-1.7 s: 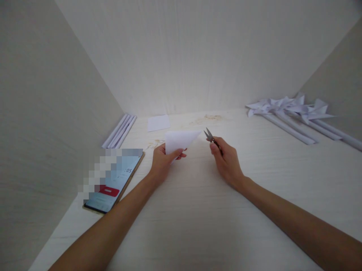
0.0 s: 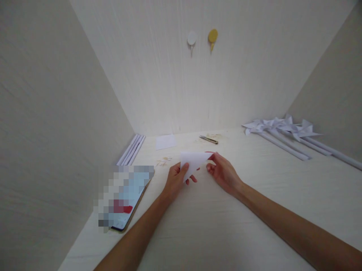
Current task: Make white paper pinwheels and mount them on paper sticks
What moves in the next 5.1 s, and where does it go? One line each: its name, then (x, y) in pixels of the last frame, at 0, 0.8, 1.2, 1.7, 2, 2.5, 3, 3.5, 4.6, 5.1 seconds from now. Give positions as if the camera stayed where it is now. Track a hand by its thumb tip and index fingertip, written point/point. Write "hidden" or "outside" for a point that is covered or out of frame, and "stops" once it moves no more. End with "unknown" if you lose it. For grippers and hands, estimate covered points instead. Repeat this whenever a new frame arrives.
creased white paper square: (193, 161) (208, 171) (208, 175) (201, 171) (201, 170) (200, 162) (200, 160) (195, 160) (175, 148) (185, 141)
small metal thread snips: (209, 139) (209, 139) (209, 139) (209, 139) (209, 139) (209, 139) (209, 139) (209, 139) (209, 151) (219, 159)
left hand: (190, 162)/(195, 168) (204, 179)/(203, 168) (201, 180)/(203, 167) (195, 170)/(194, 163) (199, 174)/(196, 162) (187, 162)/(183, 156) (180, 159)/(180, 154) (192, 165)/(190, 162) (180, 157)/(180, 158) (192, 154)/(189, 155)
right hand: (214, 151)/(207, 152) (214, 161)/(210, 155) (210, 164)/(207, 158) (210, 167)/(208, 162) (210, 159)/(208, 164) (213, 158)/(212, 161) (214, 157)/(213, 158) (214, 149)/(215, 149) (208, 160)/(212, 161) (218, 159)/(214, 167)

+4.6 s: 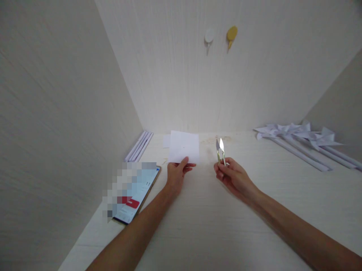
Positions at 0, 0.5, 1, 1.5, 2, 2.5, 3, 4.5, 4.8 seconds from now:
creased white paper square: (184, 147) (195, 141) (199, 141) (203, 140) (203, 141) (203, 141) (203, 142) (205, 142) (201, 143)
small metal thread snips: (221, 153) (230, 163) (223, 172) (223, 176) stops
left hand: (189, 156)/(188, 157) (201, 155)/(198, 155) (208, 156)/(204, 155) (208, 155)/(207, 152) (208, 155)/(209, 154) (209, 156)/(208, 154) (209, 157)/(209, 156) (209, 156)/(204, 153) (206, 154)/(202, 148)
right hand: (218, 162)/(222, 163) (230, 162)/(224, 170) (223, 170)/(219, 183) (223, 171)/(220, 184) (221, 173)/(220, 188) (221, 173)/(222, 189) (221, 172)/(222, 189) (220, 174)/(223, 192) (220, 174)/(224, 193)

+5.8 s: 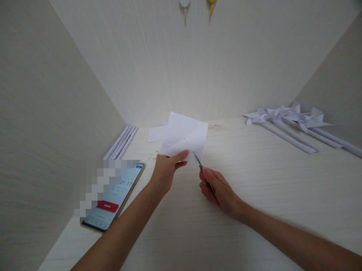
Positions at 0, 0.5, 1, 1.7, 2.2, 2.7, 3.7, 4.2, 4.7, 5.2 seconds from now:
creased white paper square: (184, 138) (184, 138) (187, 140) (189, 141) (191, 143) (193, 144) (195, 143) (182, 144) (172, 128) (181, 133)
left hand: (190, 151)/(186, 142) (190, 151)/(186, 143) (193, 153)/(188, 144) (194, 155)/(189, 145) (196, 157)/(192, 148) (198, 158)/(194, 150) (188, 150)/(187, 147) (176, 151)/(173, 149) (180, 144)/(179, 149) (190, 148)/(189, 150)

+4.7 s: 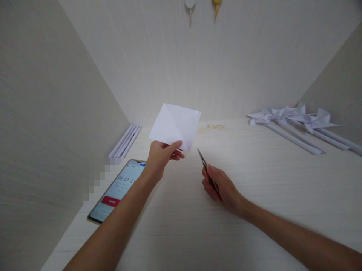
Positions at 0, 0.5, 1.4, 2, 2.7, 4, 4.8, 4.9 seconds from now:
creased white paper square: (176, 126) (185, 132) (187, 132) (189, 133) (193, 138) (198, 143) (184, 140) (181, 133)
left hand: (184, 143)/(182, 148) (194, 147)/(193, 148) (196, 148)/(195, 150) (198, 150)/(196, 151) (202, 155)/(200, 154) (204, 160)/(201, 156) (177, 145)/(173, 149) (175, 141)/(170, 146)

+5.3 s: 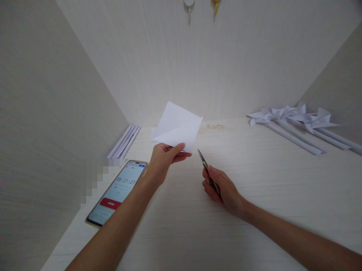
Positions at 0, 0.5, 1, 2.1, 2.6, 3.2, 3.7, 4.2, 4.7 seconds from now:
creased white paper square: (179, 127) (186, 133) (186, 132) (187, 133) (187, 133) (186, 136) (190, 140) (191, 141) (193, 143)
left hand: (187, 144)/(186, 148) (195, 149)/(195, 150) (196, 149)/(195, 151) (196, 150)/(196, 151) (197, 151)/(196, 152) (192, 148)/(188, 141) (197, 151)/(191, 142) (198, 153)/(193, 144) (200, 155)/(197, 148)

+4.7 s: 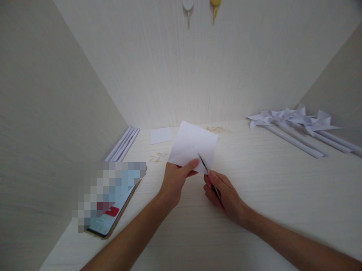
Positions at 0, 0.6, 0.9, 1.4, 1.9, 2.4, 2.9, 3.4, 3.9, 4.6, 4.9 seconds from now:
creased white paper square: (193, 147) (195, 148) (195, 148) (193, 150) (177, 130) (187, 135) (189, 136) (189, 136) (189, 136) (187, 139) (186, 139)
left hand: (200, 159)/(197, 152) (201, 160)/(197, 151) (202, 161)/(198, 152) (184, 151)/(182, 156) (183, 147)/(181, 154) (196, 153)/(197, 156) (197, 154)/(197, 156) (197, 154)/(197, 157) (197, 154)/(198, 157) (198, 157)/(195, 156) (192, 152)/(191, 148)

